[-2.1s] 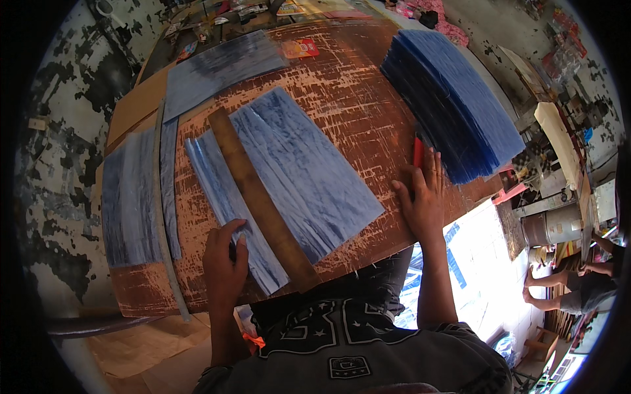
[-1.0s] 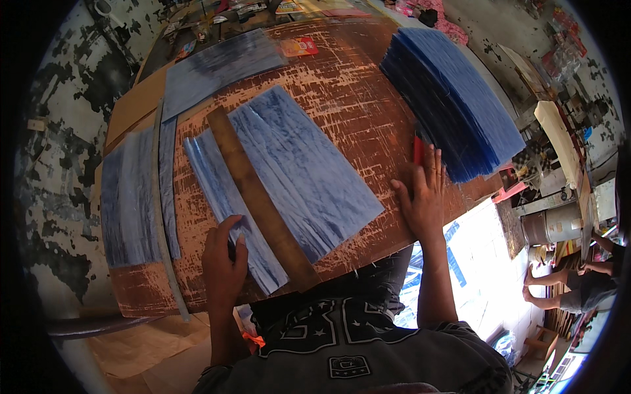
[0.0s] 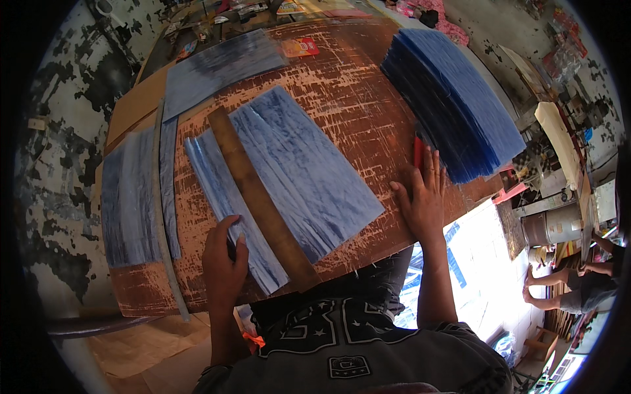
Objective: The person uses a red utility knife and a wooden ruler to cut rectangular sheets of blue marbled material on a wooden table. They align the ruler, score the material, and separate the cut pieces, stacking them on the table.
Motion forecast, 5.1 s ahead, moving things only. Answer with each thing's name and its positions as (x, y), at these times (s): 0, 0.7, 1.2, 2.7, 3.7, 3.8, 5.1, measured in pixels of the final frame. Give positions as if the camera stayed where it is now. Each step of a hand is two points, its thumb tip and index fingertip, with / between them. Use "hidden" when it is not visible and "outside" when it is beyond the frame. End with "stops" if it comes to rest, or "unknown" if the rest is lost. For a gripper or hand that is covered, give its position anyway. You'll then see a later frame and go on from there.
thin stack of blue marbled sheets: (281, 186) (281, 186) (281, 186) (276, 189) (270, 189) (269, 191) (272, 204)
wide brown wooden ruler: (259, 201) (259, 201) (259, 201) (259, 201) (257, 204) (256, 205) (272, 226)
left hand: (239, 239)/(234, 218) (239, 238)/(232, 219) (239, 235)/(231, 218) (247, 249)/(242, 231) (187, 180)/(179, 164) (187, 184)/(179, 168) (203, 270)/(197, 274)
right hand: (392, 183)/(407, 169) (393, 184)/(402, 170) (394, 182)/(411, 155) (367, 250)/(368, 234) (359, 245)/(371, 212) (359, 243)/(372, 209) (347, 264)/(335, 260)

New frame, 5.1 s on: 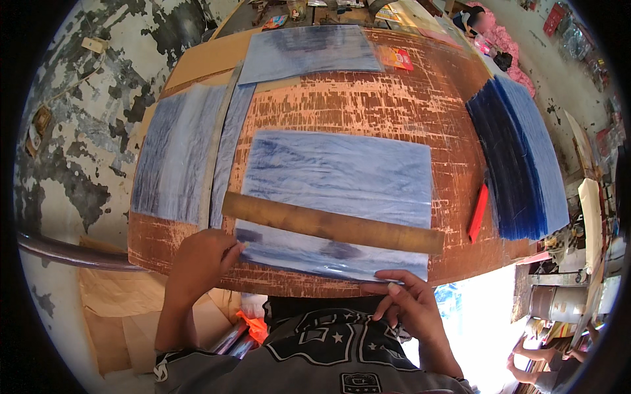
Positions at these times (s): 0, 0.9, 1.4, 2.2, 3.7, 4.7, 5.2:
thin stack of blue marbled sheets: (335, 204) (340, 195) (340, 195) (346, 192) (339, 203) (348, 186) (344, 187)
wide brown wooden ruler: (331, 227) (349, 213) (349, 214) (358, 204) (366, 203) (372, 186) (369, 189)
left hand: (241, 248)/(231, 250) (254, 193)/(257, 181) (251, 171)/(248, 153) (251, 211)/(242, 198) (287, 266)/(272, 278) (293, 195)/(281, 190) (330, 111)/(320, 91)
right hand: (391, 285)/(378, 277) (409, 265)/(412, 240) (403, 278)/(411, 237) (426, 220)/(433, 184) (415, 285)/(425, 254) (393, 270)/(412, 247) (380, 281)/(404, 249)

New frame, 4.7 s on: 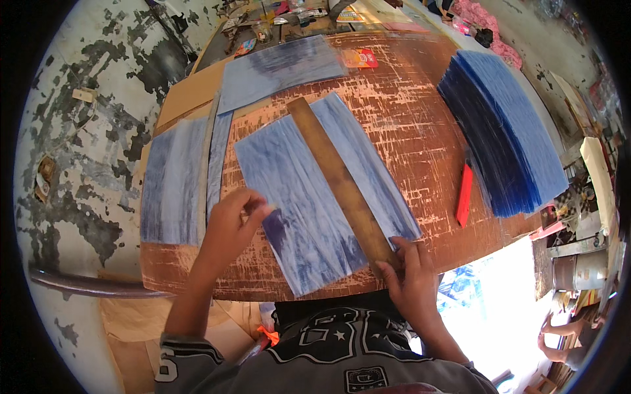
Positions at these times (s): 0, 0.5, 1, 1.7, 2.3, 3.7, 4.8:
wide brown wooden ruler: (345, 188) (343, 191) (335, 187) (320, 200) (314, 201) (321, 205) (321, 209)
left hand: (270, 208)/(261, 205) (300, 124)/(288, 107) (290, 122)/(276, 104) (281, 119)/(273, 106) (280, 119)/(272, 103) (281, 122)/(279, 105) (276, 116)/(274, 100)
right hand: (382, 266)/(397, 241) (372, 279)/(390, 244) (368, 271)/(379, 232) (360, 279)/(356, 244) (361, 274)/(348, 261) (368, 276)/(369, 258) (364, 277)/(364, 264)

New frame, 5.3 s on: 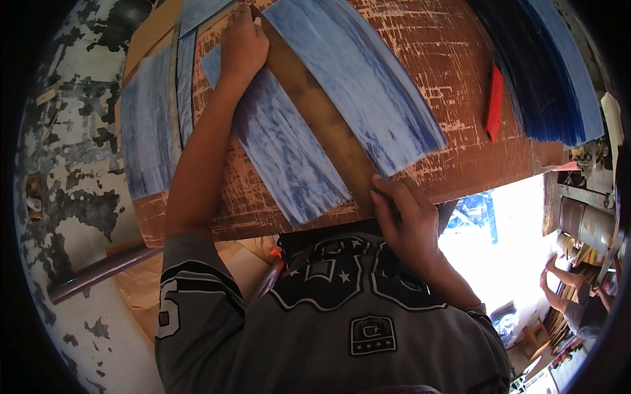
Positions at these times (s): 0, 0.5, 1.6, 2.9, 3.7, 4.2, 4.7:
right hand: (378, 196)/(378, 181) (376, 196)/(378, 180) (373, 198)/(378, 188) (377, 196)/(378, 166) (381, 195)/(376, 168) (383, 191)/(377, 165) (378, 190)/(378, 171)

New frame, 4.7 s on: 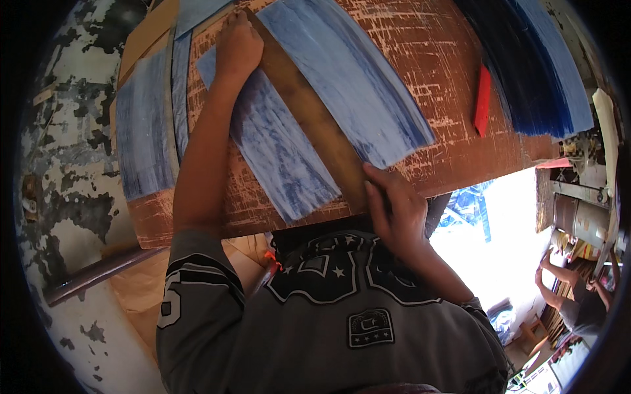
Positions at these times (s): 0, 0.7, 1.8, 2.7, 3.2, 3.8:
left hand: (250, 25)/(244, 12) (251, 23)/(244, 10) (254, 29)/(243, 12) (254, 34)/(244, 18) (254, 34)/(243, 17) (259, 34)/(247, 16)
right hand: (370, 186)/(370, 167) (372, 186)/(379, 180) stops

